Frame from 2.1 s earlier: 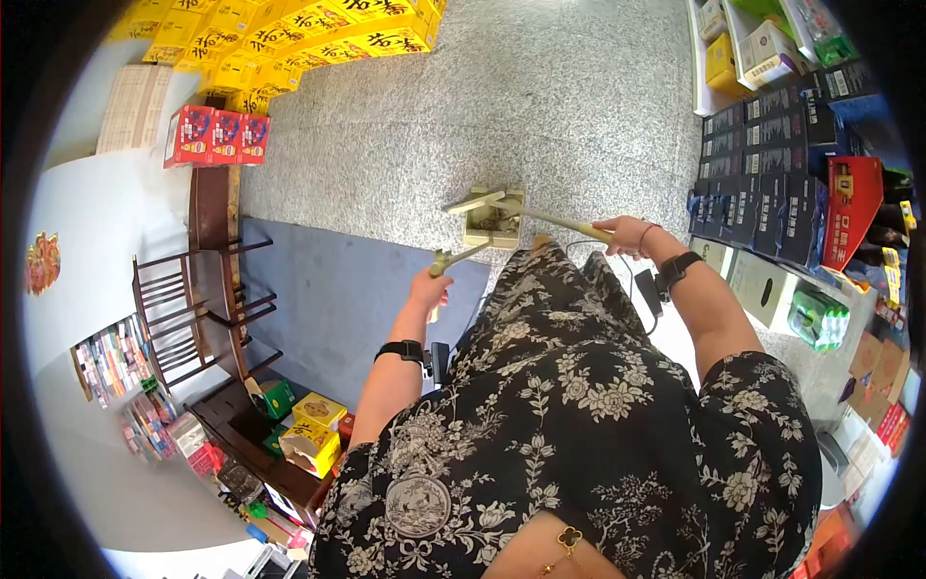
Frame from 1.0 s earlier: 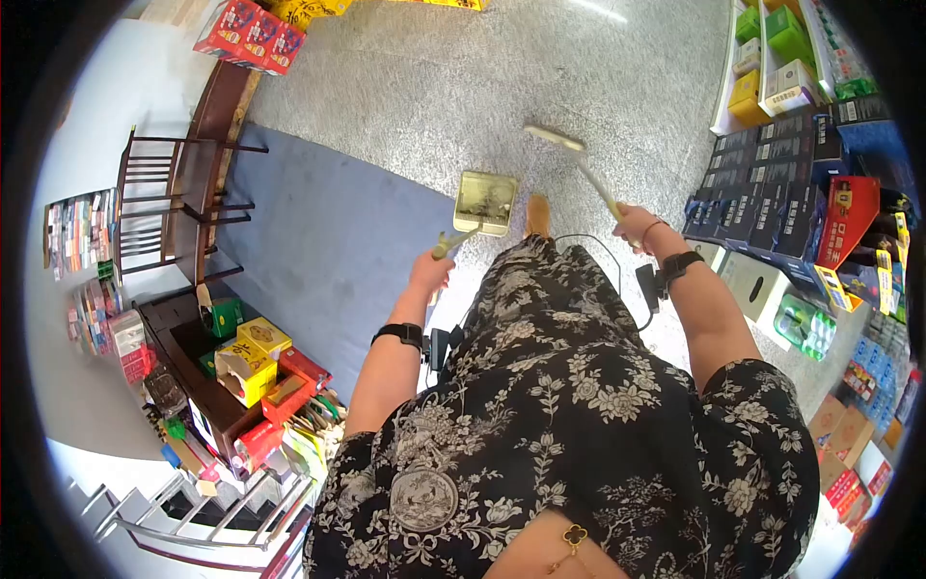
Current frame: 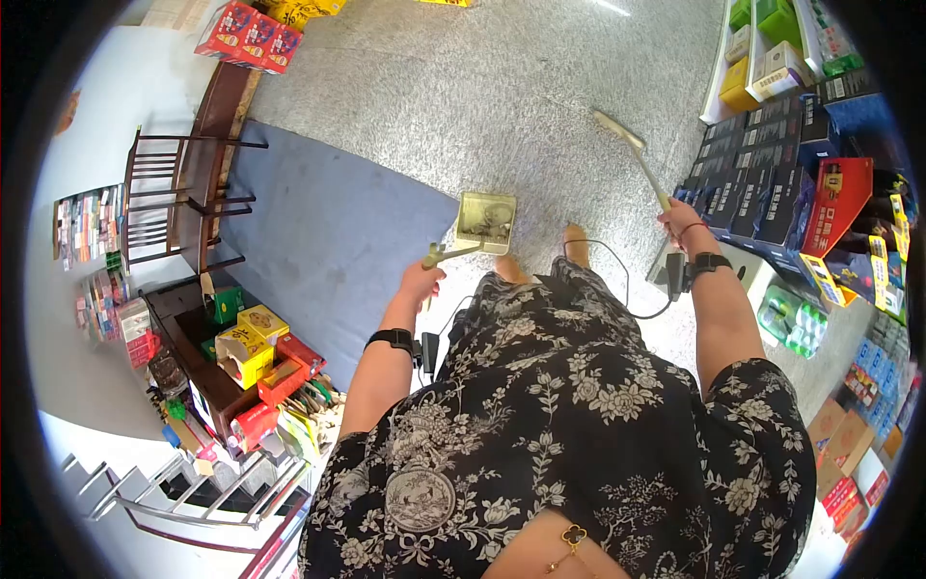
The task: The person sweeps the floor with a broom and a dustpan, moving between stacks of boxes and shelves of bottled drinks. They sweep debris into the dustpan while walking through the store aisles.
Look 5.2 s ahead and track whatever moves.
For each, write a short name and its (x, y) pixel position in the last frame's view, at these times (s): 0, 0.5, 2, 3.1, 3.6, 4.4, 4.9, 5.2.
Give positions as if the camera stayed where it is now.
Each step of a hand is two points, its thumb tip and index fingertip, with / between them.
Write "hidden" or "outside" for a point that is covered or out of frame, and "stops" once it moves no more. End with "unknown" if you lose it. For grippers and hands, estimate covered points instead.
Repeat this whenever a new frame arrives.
long-handled cream broom: (644, 166) (631, 154) (618, 138) (690, 149) (577, 231) (632, 279) (530, 345) (511, 365)
long-handled olive dustpan: (483, 226) (541, 201) (537, 202) (512, 240) (497, 276) (479, 341) (468, 360) (469, 361)
left hand: (442, 276)/(441, 273) (498, 255)/(494, 253) (487, 258)/(483, 255) (467, 299)/(462, 296) (465, 332)/(461, 325) (454, 387)/(452, 382) (449, 400)/(446, 393) (450, 402)/(448, 397)
right hand: (659, 216)/(659, 206) (668, 214)/(661, 200) (676, 191)/(663, 167) (695, 185)/(695, 191) (627, 279)/(619, 261) (650, 317)/(654, 322) (577, 384)/(575, 359) (568, 391)/(563, 368)

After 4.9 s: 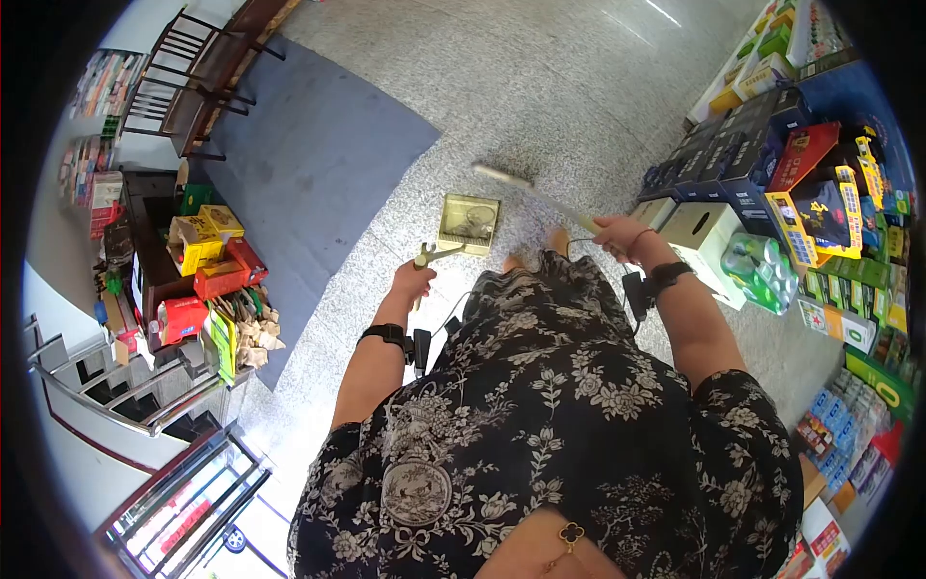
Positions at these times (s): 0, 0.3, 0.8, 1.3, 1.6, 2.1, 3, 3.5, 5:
long-handled cream broom: (544, 197) (522, 217) (610, 194) (540, 262) (534, 293) (575, 269) (435, 297) (495, 269) (382, 322)
long-handled olive dustpan: (467, 226) (468, 228) (453, 235) (478, 266) (475, 281) (461, 305) (400, 303) (380, 311) (358, 338)
left hand: (434, 275)/(431, 271) (436, 278)/(433, 276) (426, 289)/(424, 286) (442, 309)/(438, 307) (445, 321)/(440, 316) (422, 344)/(418, 337) (371, 345)/(370, 337) (359, 351)/(358, 343) (352, 376)/(352, 371)
right hand: (596, 242)/(590, 226) (587, 248)/(577, 233) (622, 245)/(624, 236) (583, 312)/(583, 288) (590, 342)/(590, 314) (595, 326)/(599, 311) (492, 341)/(493, 312) (531, 326)/(533, 313) (431, 355)/(427, 332)

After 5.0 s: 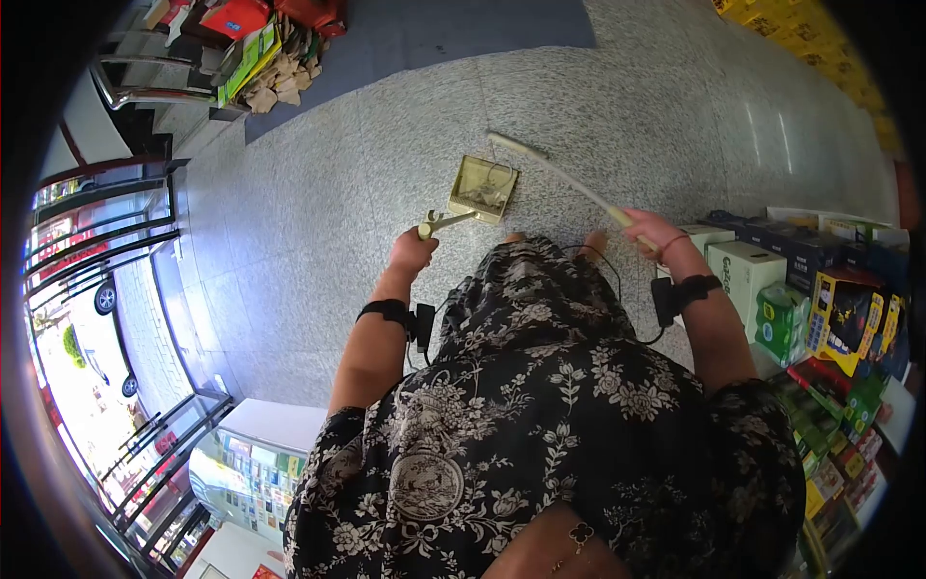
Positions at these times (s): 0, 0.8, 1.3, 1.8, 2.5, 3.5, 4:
long-handled cream broom: (561, 174) (602, 187) (562, 191) (685, 179) (568, 160) (679, 171) (553, 186)
long-handled olive dustpan: (482, 190) (487, 195) (494, 197) (502, 193) (503, 188) (509, 195) (463, 210)
left hand: (434, 242)/(429, 238) (440, 244)/(435, 240) (442, 245)/(438, 241) (450, 254)/(444, 249) (451, 246)/(446, 241) (455, 246)/(448, 242) (405, 261)/(403, 256)
right hand: (629, 237)/(616, 213) (627, 254)/(624, 234) (626, 257)/(619, 231) (675, 219)/(680, 224) (616, 218)/(605, 192) (677, 216)/(679, 211) (579, 257)/(579, 235)

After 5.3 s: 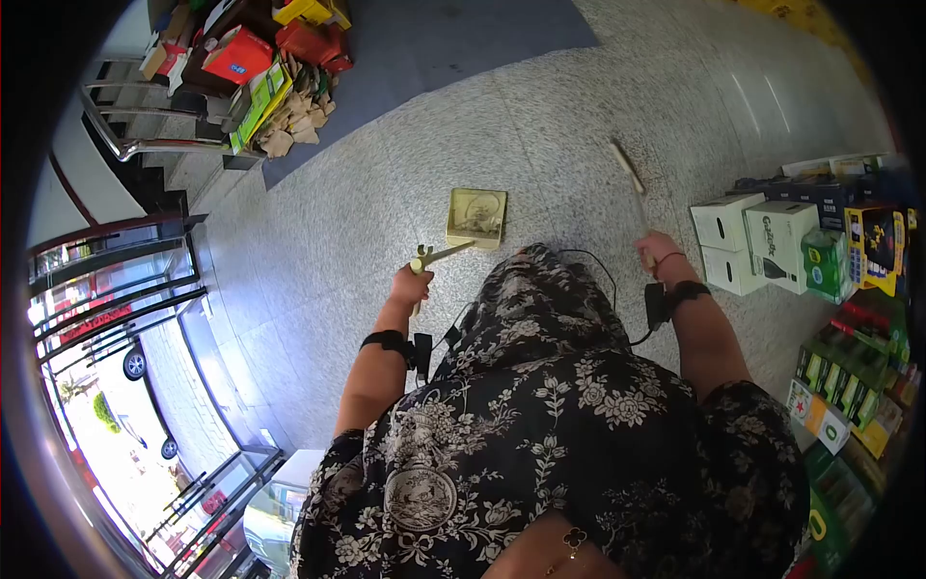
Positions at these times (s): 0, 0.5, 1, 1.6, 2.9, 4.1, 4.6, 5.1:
long-handled cream broom: (638, 197) (545, 230) (609, 224) (702, 255) (665, 243) (467, 283) (573, 294) (458, 307)
long-handled olive dustpan: (475, 219) (490, 224) (513, 231) (520, 238) (495, 255) (407, 286) (409, 289) (413, 295)
left hand: (431, 275)/(427, 271) (449, 276)/(443, 274) (464, 282)/(459, 278) (478, 298)/(469, 295) (439, 307)/(433, 302) (359, 331)/(358, 322) stops
right hand: (637, 244)/(639, 242) (601, 282)/(589, 256) (662, 293)/(653, 272) (696, 291)/(697, 294) (660, 300)/(663, 291) (522, 355)/(523, 328) (567, 347)/(574, 342) (497, 370)/(496, 351)

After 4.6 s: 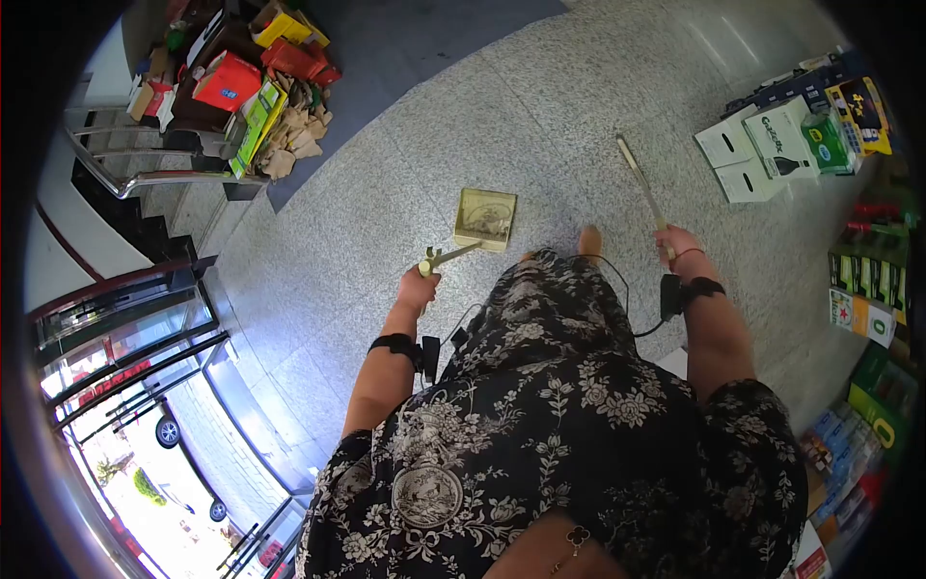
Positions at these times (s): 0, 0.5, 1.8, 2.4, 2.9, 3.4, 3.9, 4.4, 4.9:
long-handled cream broom: (644, 185) (547, 214) (745, 290) (711, 241) (716, 249) (777, 299) (759, 278) (686, 266) (728, 286)
long-handled olive dustpan: (483, 220) (489, 224) (603, 226) (639, 235) (650, 238) (652, 239) (651, 238) (632, 247) (632, 252)
left hand: (438, 276)/(432, 272) (439, 274)/(436, 268) (561, 266)/(554, 259) (597, 271)/(589, 264) (607, 274)/(597, 267) (607, 276)/(596, 270) (606, 270)/(596, 263) (588, 278)/(580, 271) (580, 286)/(572, 278)
right hand: (653, 236)/(655, 232) (600, 266)/(591, 251) (743, 313)/(743, 320) (730, 305)/(728, 298) (741, 319)/(734, 305) (765, 326)/(765, 328) (747, 321)/(750, 324) (710, 338)/(705, 325) (734, 347)/(733, 335)

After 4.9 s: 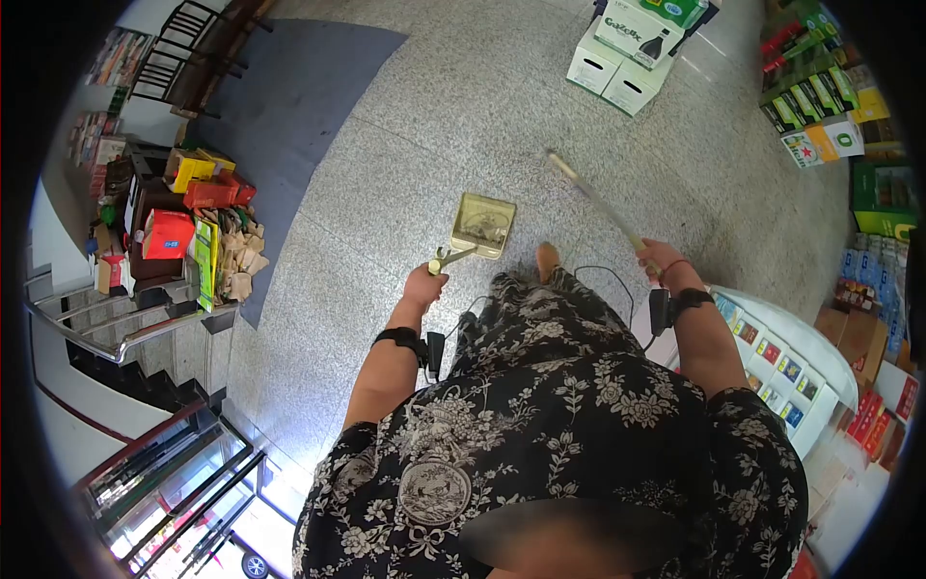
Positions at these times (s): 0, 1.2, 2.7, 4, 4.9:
long-handled cream broom: (599, 201) (597, 207) (698, 207) (689, 171) (736, 181)
long-handled olive dustpan: (482, 226) (504, 225) (635, 207) (625, 164) (616, 142)
left hand: (445, 277)/(441, 274) (462, 273)/(457, 269) (601, 247)/(591, 245) (590, 191)/(580, 188) (576, 163)/(564, 162)
right hand: (637, 255)/(637, 243) (657, 262)/(646, 250) (740, 255)/(730, 245) (724, 225)/(719, 222) (740, 214)/(743, 220)

